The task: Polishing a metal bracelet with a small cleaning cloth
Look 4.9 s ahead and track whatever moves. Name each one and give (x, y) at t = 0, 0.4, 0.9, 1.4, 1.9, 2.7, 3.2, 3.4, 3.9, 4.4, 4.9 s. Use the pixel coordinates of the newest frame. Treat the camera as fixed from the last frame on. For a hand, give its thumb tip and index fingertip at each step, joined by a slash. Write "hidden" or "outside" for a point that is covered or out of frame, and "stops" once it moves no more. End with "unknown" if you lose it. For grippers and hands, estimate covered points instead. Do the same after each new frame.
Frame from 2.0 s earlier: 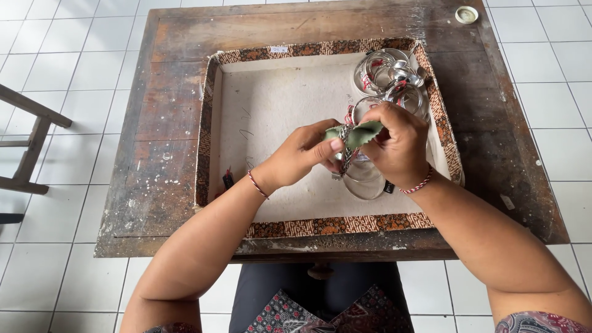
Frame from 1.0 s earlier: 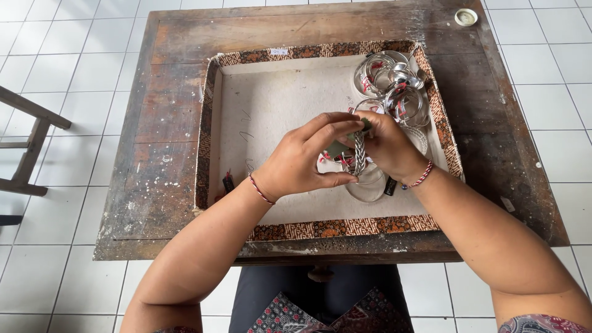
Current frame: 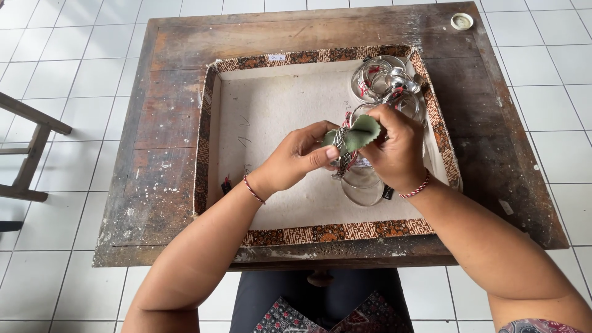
braided silver bracelet: (341, 153) (335, 145) (332, 131) (327, 126) (328, 126) (330, 130) (342, 145) (344, 153) (348, 148) (358, 155) (340, 149)
green polishing cloth: (358, 133) (361, 127) (348, 143) (342, 143) (339, 144) (333, 139) (331, 136) (329, 133) (333, 131) (338, 150) (330, 133)
left hand: (338, 149)/(349, 138) (327, 130)/(345, 137) (323, 122)/(338, 126) (319, 118)/(332, 112) (324, 124)/(331, 108) (332, 136)/(331, 106) (343, 151)/(346, 128) (343, 147)/(346, 148) (348, 163)/(341, 140) (355, 173)/(358, 126) (339, 153)/(345, 138)
right hand: (343, 132)/(362, 127) (355, 119)/(367, 112) (344, 143)/(344, 134) (345, 146)/(335, 140) (354, 137)/(336, 143) (344, 126)/(340, 132) (341, 131)/(355, 128) (343, 132)/(356, 130) (350, 126)/(357, 127) (336, 133)/(343, 132) (345, 131)/(357, 134)

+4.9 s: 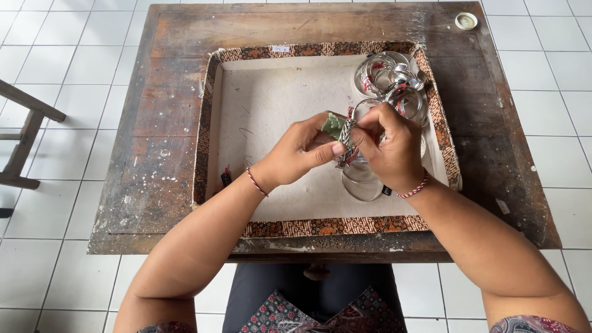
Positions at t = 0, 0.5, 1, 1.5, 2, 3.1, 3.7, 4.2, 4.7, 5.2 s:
braided silver bracelet: (344, 142) (340, 158) (356, 146) (352, 140) (343, 154) (338, 134) (336, 133) (335, 135) stops
green polishing cloth: (335, 126) (332, 129) (340, 138) (336, 134) (336, 131) (342, 115) (339, 135) (357, 138) (348, 142) (343, 146)
left hand: (343, 146)/(349, 132) (342, 138)/(339, 155) (360, 167)/(356, 112) (353, 160)/(351, 118) (338, 134)/(344, 143) (326, 114)/(315, 128) (333, 118)/(324, 121) (340, 127)/(335, 126) (335, 126)/(325, 121) (329, 125)/(323, 123)
right hand: (350, 124)/(361, 128) (347, 138)/(355, 145) (348, 129)/(352, 129) (350, 122)/(358, 128) (353, 125)/(361, 128) (366, 122)/(348, 110) (355, 117)/(344, 122) (354, 113)/(346, 131) (344, 119)/(339, 131) (341, 124)/(340, 136)

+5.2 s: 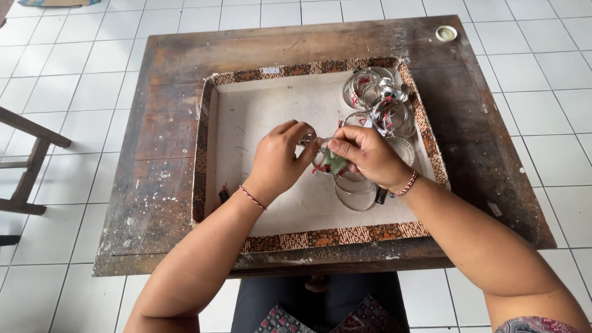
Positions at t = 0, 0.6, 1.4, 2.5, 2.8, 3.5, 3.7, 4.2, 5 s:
left hand: (318, 141)/(312, 140) (317, 136)/(315, 132) (323, 144)/(327, 143) (316, 133)/(314, 142) (322, 137)/(319, 142) (316, 137)/(316, 151) (311, 134)/(311, 146) stops

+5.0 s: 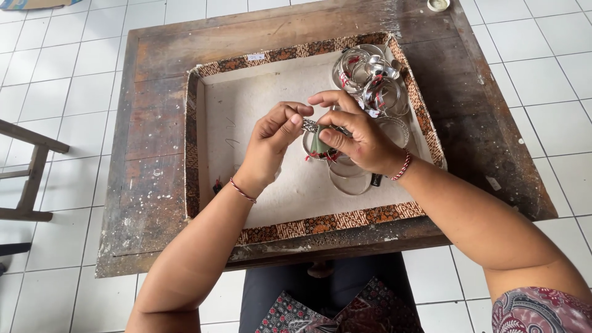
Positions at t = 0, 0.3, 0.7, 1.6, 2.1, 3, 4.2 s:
green polishing cloth: (321, 142) (322, 146) (321, 144) (325, 150) (325, 152) (316, 154) (315, 153)
left hand: (298, 116)/(300, 133) (314, 123)/(309, 134) (300, 113)/(301, 129) (309, 122)/(317, 121) (316, 130)/(315, 131) (301, 115)/(307, 124) (305, 118)/(310, 124)
right hand: (320, 133)/(319, 136) (317, 132)/(321, 142) (318, 135)/(322, 139) (319, 139)/(326, 145) (317, 138)/(322, 146) (314, 146)/(316, 145) (312, 146)/(318, 150)

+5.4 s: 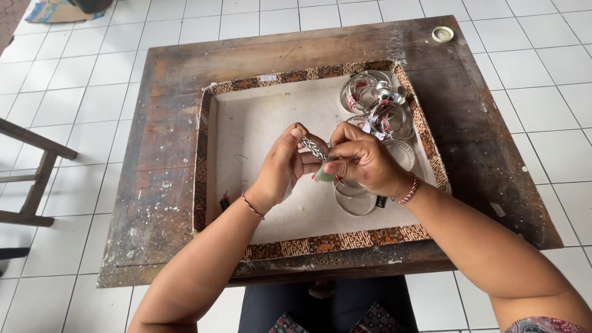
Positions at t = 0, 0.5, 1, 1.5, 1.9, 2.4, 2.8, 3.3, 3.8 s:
left hand: (298, 130)/(310, 142) (308, 135)/(314, 144) (308, 135)/(318, 143) (328, 153)/(318, 159) (319, 142)/(312, 150) (302, 129)/(312, 144) (323, 147)/(325, 140) (316, 139)/(321, 144) (317, 136)/(321, 143)

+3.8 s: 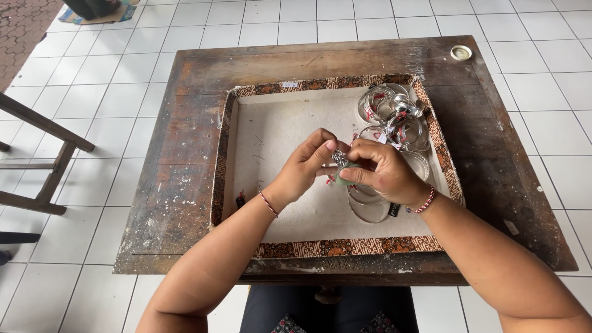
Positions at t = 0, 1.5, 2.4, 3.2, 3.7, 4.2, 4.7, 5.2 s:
braided silver bracelet: (339, 159) (342, 164) (345, 162) (342, 162) (343, 167) (342, 167) (350, 168) (345, 167)
green polishing cloth: (344, 176) (351, 176) (356, 170) (354, 175) (358, 158) (362, 163) (360, 158) (367, 140)
left hand: (336, 140)/(339, 147) (338, 149)/(347, 161) (347, 154)/(349, 155) (339, 150)/(339, 166) (337, 152)/(340, 163) (334, 148)/(339, 156) (339, 161)/(345, 159) (332, 150)/(335, 152)
right hand: (341, 169)/(348, 172) (347, 165)/(365, 181) (349, 156)/(363, 175) (349, 163)/(355, 178) (345, 155)/(356, 160) (347, 154)/(352, 161) (355, 140)/(370, 163) (370, 133)/(355, 128)

